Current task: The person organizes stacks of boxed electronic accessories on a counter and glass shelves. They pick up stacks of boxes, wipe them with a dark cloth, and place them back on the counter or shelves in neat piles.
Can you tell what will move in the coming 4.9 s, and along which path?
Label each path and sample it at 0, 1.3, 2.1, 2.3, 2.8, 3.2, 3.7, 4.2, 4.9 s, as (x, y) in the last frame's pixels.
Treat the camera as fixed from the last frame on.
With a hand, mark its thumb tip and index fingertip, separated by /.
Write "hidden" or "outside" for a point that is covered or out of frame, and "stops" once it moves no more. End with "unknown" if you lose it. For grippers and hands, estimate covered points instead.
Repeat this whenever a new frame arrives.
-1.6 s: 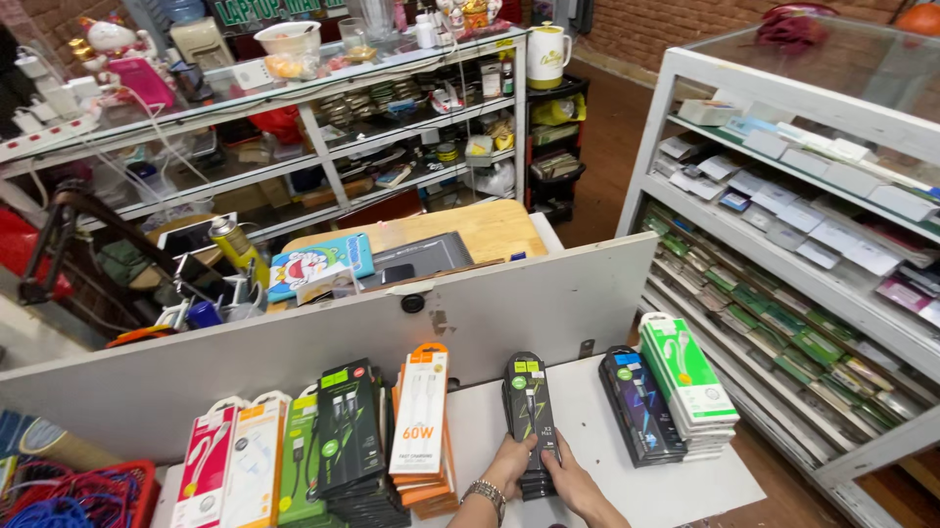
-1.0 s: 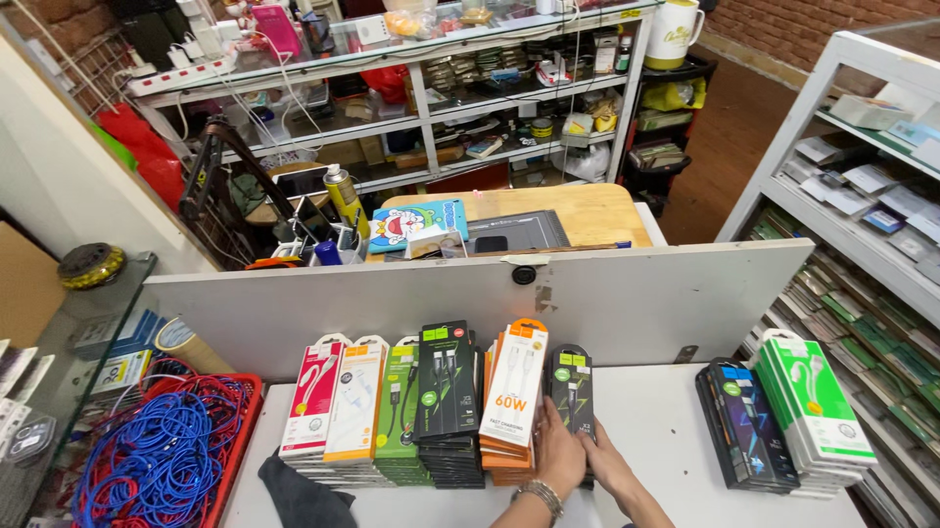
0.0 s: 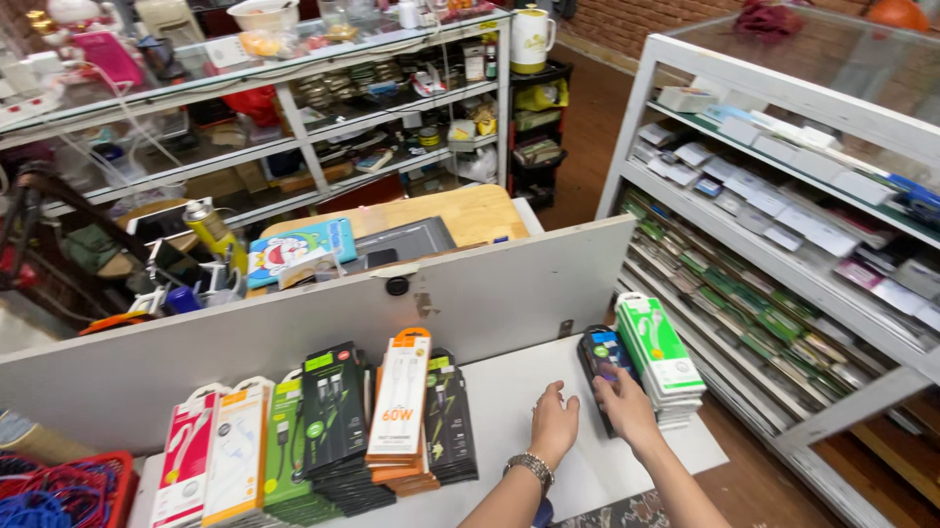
stack of dark blue-purple cable boxes: (607, 374) (603, 377) (565, 393) (539, 397) (496, 401) stops
stack of green-and-white cable boxes: (660, 356) (660, 356) (660, 356) (660, 356) (660, 356) (660, 356) (657, 358) (645, 359) (617, 357)
left hand: (573, 398)/(558, 384) (603, 415)/(601, 419) (554, 430)/(555, 432) (523, 436)/(520, 439) (514, 451)/(482, 415) (562, 390)/(551, 375) (646, 373)/(615, 363) (667, 378)/(642, 379) (636, 375)/(615, 382)
right hand: (598, 381)/(603, 370) (629, 418)/(624, 432) (569, 436)/(581, 429) (543, 441)/(553, 438) (516, 442)/(527, 431) (570, 386)/(579, 376) (715, 355)/(717, 351) (682, 384)/(677, 392) (651, 370)/(634, 380)

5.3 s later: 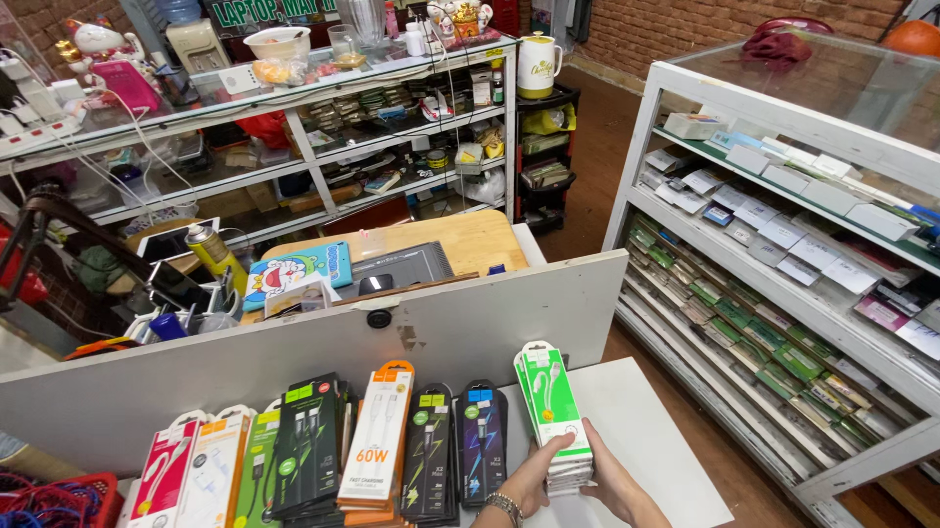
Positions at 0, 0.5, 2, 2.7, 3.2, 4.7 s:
stack of green-and-white cable boxes: (552, 412) (529, 412) (527, 452) stops
left hand: (570, 435)/(553, 437) (540, 440)/(499, 397) outside outside outside outside
right hand: (589, 422)/(573, 434) (565, 423)/(566, 424) outside outside outside outside

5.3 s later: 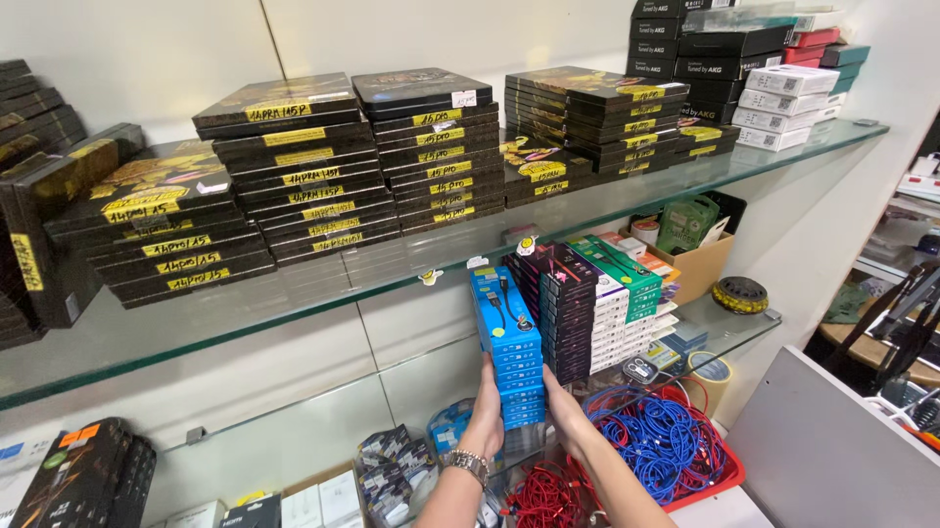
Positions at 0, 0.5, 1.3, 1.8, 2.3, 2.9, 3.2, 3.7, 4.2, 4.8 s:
stack of bright blue cable boxes: (508, 340) (547, 417) outside outside hidden hidden outside outside hidden hidden
left hand: (485, 354)/(519, 355) (520, 436)/(558, 428) outside outside unknown
right hand: (544, 366)/(529, 372) (588, 443)/(557, 440) outside outside unknown

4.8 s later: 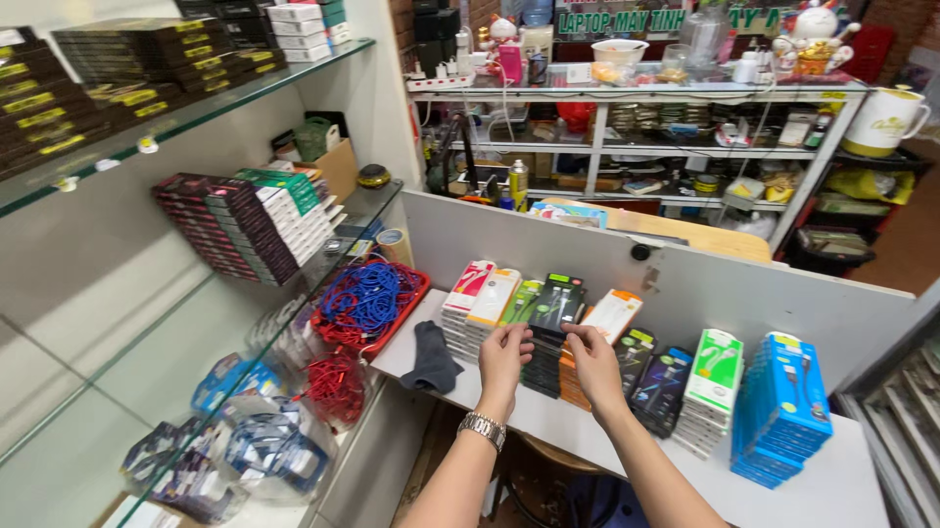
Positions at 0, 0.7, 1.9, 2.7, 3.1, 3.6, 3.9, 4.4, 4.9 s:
stack of black-and-pink cable boxes: (228, 227) (228, 227) (228, 227) (232, 238) (231, 235) (244, 235) (256, 261) (351, 311) (563, 354)
left hand: (519, 327)/(528, 326) (337, 315)/(348, 313) (256, 279)/(271, 286) (213, 288)/(242, 300) (204, 260)/(241, 262) (230, 265)/(266, 263) (245, 290)/(287, 283) (330, 333)/(370, 322) (530, 372)/(565, 369)
right hand: (571, 335)/(563, 328) (385, 306)/(379, 306) (317, 275)/(310, 271) (286, 263)/(290, 275) (260, 245)/(246, 274) (282, 251)/(269, 272) (302, 272)/(287, 289) (395, 328)/(377, 341) (600, 382)/(576, 376)

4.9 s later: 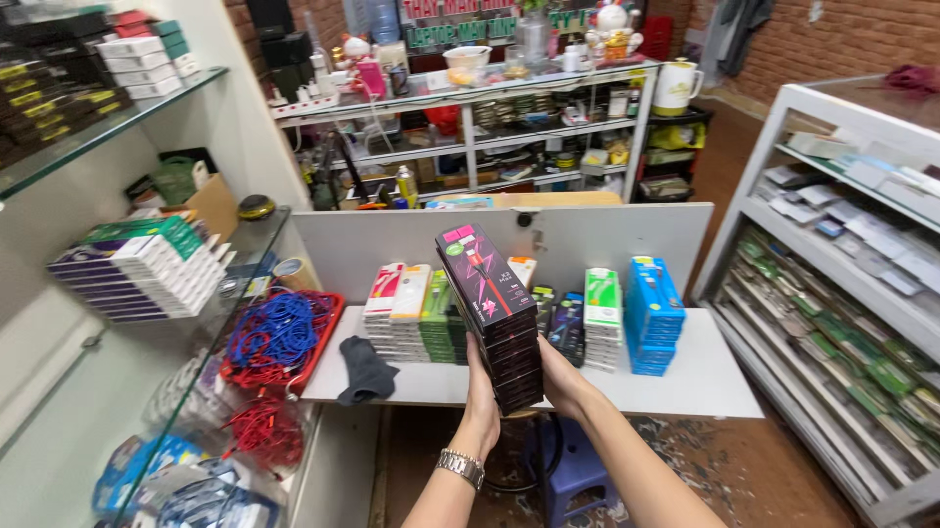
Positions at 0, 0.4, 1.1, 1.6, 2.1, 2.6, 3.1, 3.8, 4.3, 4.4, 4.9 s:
stack of bright blue cable boxes: (652, 311) (652, 311) (652, 311) (652, 311) (652, 311) (641, 313) (630, 306) (643, 303) stops
stack of black-and-pink cable boxes: (492, 311) (680, 353) (753, 325) (722, 312) (698, 317) (692, 304) (674, 301) (684, 301) stops
left hand: (467, 335)/(497, 329) (643, 370)/(665, 371) (710, 348)/(731, 365) (686, 338)/(692, 350) (650, 369)/(655, 377) (609, 379)/(607, 384) (606, 369)/(612, 366) (633, 343)/(628, 347) (600, 332)/(600, 332) (578, 338)/(577, 333) (437, 354)/(435, 347)
right hand: (528, 330)/(507, 334) (698, 382)/(664, 381) (765, 368)/(730, 376) (736, 355)/(708, 356) (713, 357)/(689, 358) (701, 349)/(678, 348) (685, 347)/(663, 348) (694, 327)/(685, 330) (648, 323)/(640, 317) (621, 322)/(613, 318) (467, 340)/(456, 339)

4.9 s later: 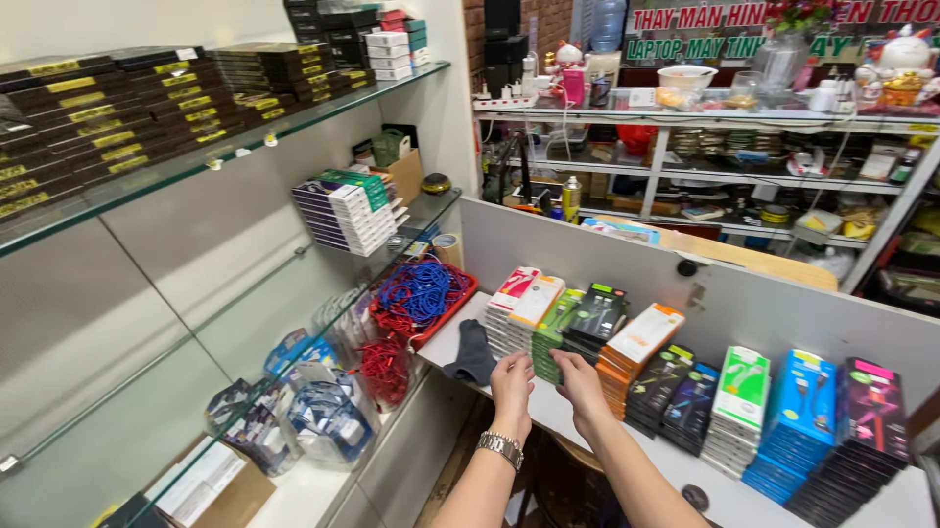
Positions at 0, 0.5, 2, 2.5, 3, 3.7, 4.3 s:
left hand: (525, 359)/(527, 352) (437, 330)/(436, 323) (359, 257)/(349, 267) (363, 257)/(354, 259) (358, 256)/(354, 256) (324, 248)/(342, 254) (322, 230)/(353, 236)
right hand: (559, 358)/(550, 352) (458, 328)/(450, 327) (401, 236)/(399, 234) (389, 248)/(387, 240) (384, 252)/(386, 246) (361, 237)/(350, 257) (365, 226)/(354, 247)

